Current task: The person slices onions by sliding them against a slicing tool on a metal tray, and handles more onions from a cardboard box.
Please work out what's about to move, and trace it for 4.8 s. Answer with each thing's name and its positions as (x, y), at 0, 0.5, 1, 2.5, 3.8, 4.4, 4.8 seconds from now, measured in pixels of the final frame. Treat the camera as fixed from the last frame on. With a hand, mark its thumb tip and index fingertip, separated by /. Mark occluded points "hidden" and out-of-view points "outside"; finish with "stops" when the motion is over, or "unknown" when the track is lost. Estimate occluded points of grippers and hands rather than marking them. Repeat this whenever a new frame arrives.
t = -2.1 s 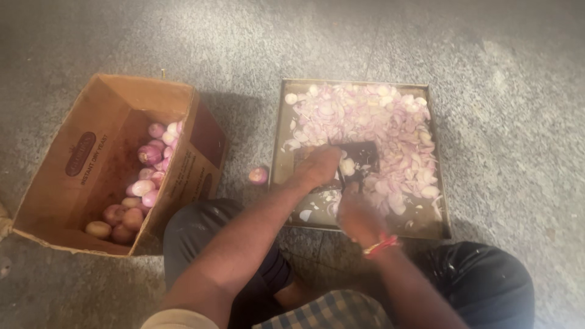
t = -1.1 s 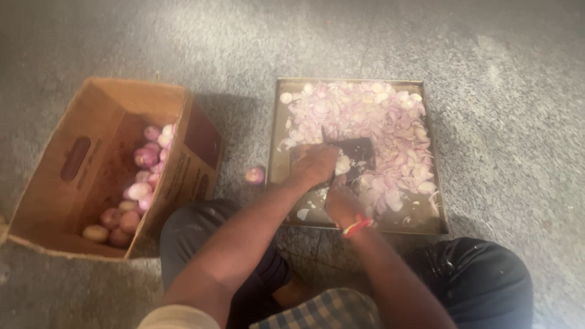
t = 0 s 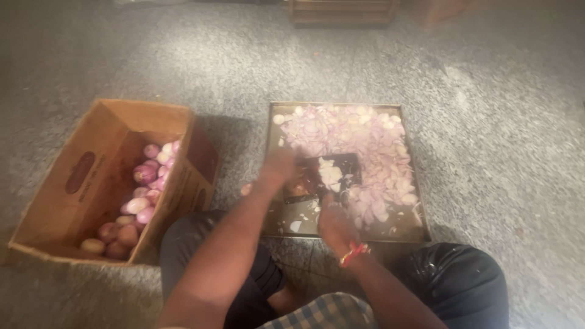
dark-bladed knife: (320, 186) (343, 186) (330, 172) (323, 169) (335, 174) (328, 170) (324, 170)
pink peeled onion: (247, 190) (283, 180) (321, 169) (322, 170) (329, 170) stops
left hand: (301, 158)/(294, 155) (263, 171)/(261, 167) (320, 174)/(316, 171) (319, 171)/(320, 168) (322, 165)/(323, 167) (324, 166)/(326, 167) (325, 168)/(326, 168)
right hand: (328, 216)/(332, 199) (342, 223)/(345, 205) (337, 212)/(346, 196) (328, 202)/(339, 177) (338, 199)/(340, 188) (331, 194)/(336, 183) (331, 191)/(338, 179)

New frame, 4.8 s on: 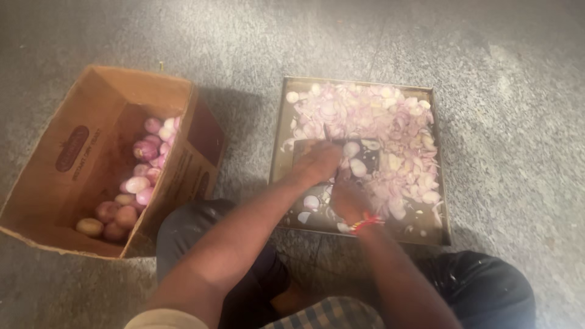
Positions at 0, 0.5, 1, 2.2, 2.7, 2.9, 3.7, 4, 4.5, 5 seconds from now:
dark-bladed knife: (335, 161) (332, 162) (339, 164) (336, 163) (338, 170) (339, 163) (369, 188) (373, 180) (364, 179) (364, 180)
pink peeled onion: (339, 162) (341, 161) (341, 159) (342, 155) (344, 157) (350, 154) hidden hidden hidden hidden
left hand: (337, 161)/(337, 161) (338, 158)/(337, 160) (341, 151)/(340, 153) (336, 147)/(337, 150) (339, 149)/(341, 150) (341, 154)/(344, 153) (315, 197)/(332, 146) (307, 171)/(306, 125) (169, 144)/(157, 121) (193, 145)/(176, 119)
right hand: (341, 185)/(348, 172) (337, 187)/(346, 174) (342, 191)/(355, 173) (341, 186)/(353, 166) (340, 188)/(349, 169) (339, 186)/(348, 167) (371, 229)/(386, 208) (368, 224)/(382, 207) (363, 221)/(378, 202) (355, 225)/(369, 206)

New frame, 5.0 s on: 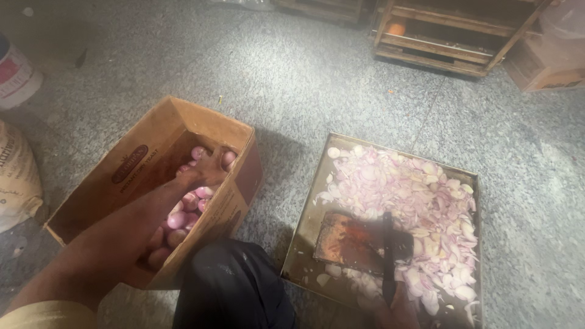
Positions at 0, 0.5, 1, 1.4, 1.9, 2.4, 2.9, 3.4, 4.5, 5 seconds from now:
large peeled onion: hidden hidden hidden hidden hidden (316, 201) (297, 185) (295, 189) stops
oval whitish peeled onion: hidden hidden hidden hidden hidden (303, 212) (288, 205) (276, 200) stops
small peeled onion: hidden hidden hidden hidden hidden (288, 217) (288, 228) (287, 240) stops
left hand: (233, 179)/(222, 152) (229, 163)/(235, 156) (246, 179)/(248, 173) (241, 186)/(243, 179) (229, 131)/(228, 116) (321, 215)/(320, 192) (300, 202)/(293, 175) (283, 180)/(287, 147) (195, 252)/(188, 244) (171, 167)/(156, 152)
right hand: (372, 296)/(390, 279) (377, 287)/(391, 272) (377, 282)/(392, 265) (380, 280)/(395, 265) (378, 285)/(391, 270) (381, 291)/(394, 273) (381, 291)/(391, 273) (375, 287)/(388, 265) (376, 296)/(388, 278) (378, 299)/(395, 269)

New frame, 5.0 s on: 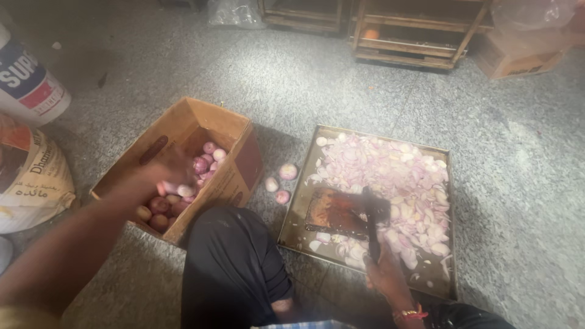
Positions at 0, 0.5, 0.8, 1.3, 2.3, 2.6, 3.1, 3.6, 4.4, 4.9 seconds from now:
dark-bladed knife: (371, 222) (373, 218) (370, 215) (372, 221) (361, 225) (359, 223) (364, 228) (357, 222) (353, 208) (351, 207)
small purple peeled onion: hidden (266, 203) (266, 208) (270, 192) stops
left hand: (196, 145)/(186, 137) (288, 216)/(288, 207) (280, 214)/(278, 206) (281, 248)/(277, 243) (346, 214)/(347, 206) (346, 220)/(346, 204) (353, 218)/(352, 217) stops
right hand: (365, 257)/(380, 234) (368, 253)/(383, 232) (367, 252)/(381, 233) (368, 258)/(383, 238) (359, 259)/(372, 250) (356, 260)/(374, 243) (367, 254)/(370, 239) (357, 242)/(364, 236) stops

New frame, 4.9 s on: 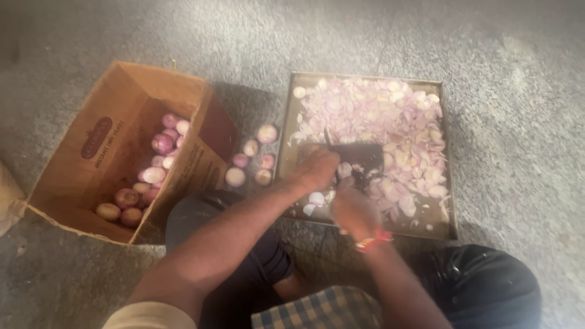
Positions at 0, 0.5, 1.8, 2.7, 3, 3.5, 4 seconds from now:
dark-bladed knife: (333, 163) (342, 175) (336, 161) (337, 159) (334, 165) (335, 186) hidden
light pink peeled onion: (335, 169) (338, 173) (340, 168) (342, 162) (342, 161) (348, 187) hidden
left hand: (331, 177)/(333, 171) (335, 167)/(335, 167) (336, 164)/(336, 162) (335, 164)/(337, 162) (339, 169)/(343, 168) (221, 157)/(218, 157) unknown
right hand: (343, 202)/(351, 188) (352, 205)/(354, 198) (340, 197)/(347, 184) (346, 190)/(356, 172) (342, 193)/(351, 180) (388, 158)/(401, 141) (419, 102)/(431, 83)

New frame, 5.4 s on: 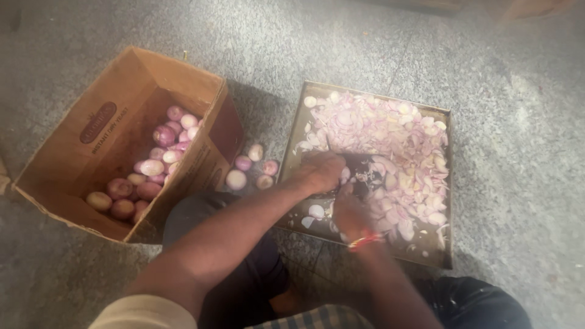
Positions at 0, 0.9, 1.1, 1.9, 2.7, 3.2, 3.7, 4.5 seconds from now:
left hand: (339, 177)/(339, 176) (341, 174)/(341, 173) (340, 177)/(340, 174) (343, 174)/(346, 162) (346, 168)/(345, 167) (346, 156)/(348, 170) (346, 163)/(349, 165) (342, 162)/(345, 163)
right hand: (347, 206)/(354, 187) (337, 204)/(343, 195) (337, 207)/(345, 192) (351, 210)/(358, 200) (345, 206)/(350, 192) (341, 203)/(350, 188) (338, 204)/(345, 192) (339, 207)/(348, 196)

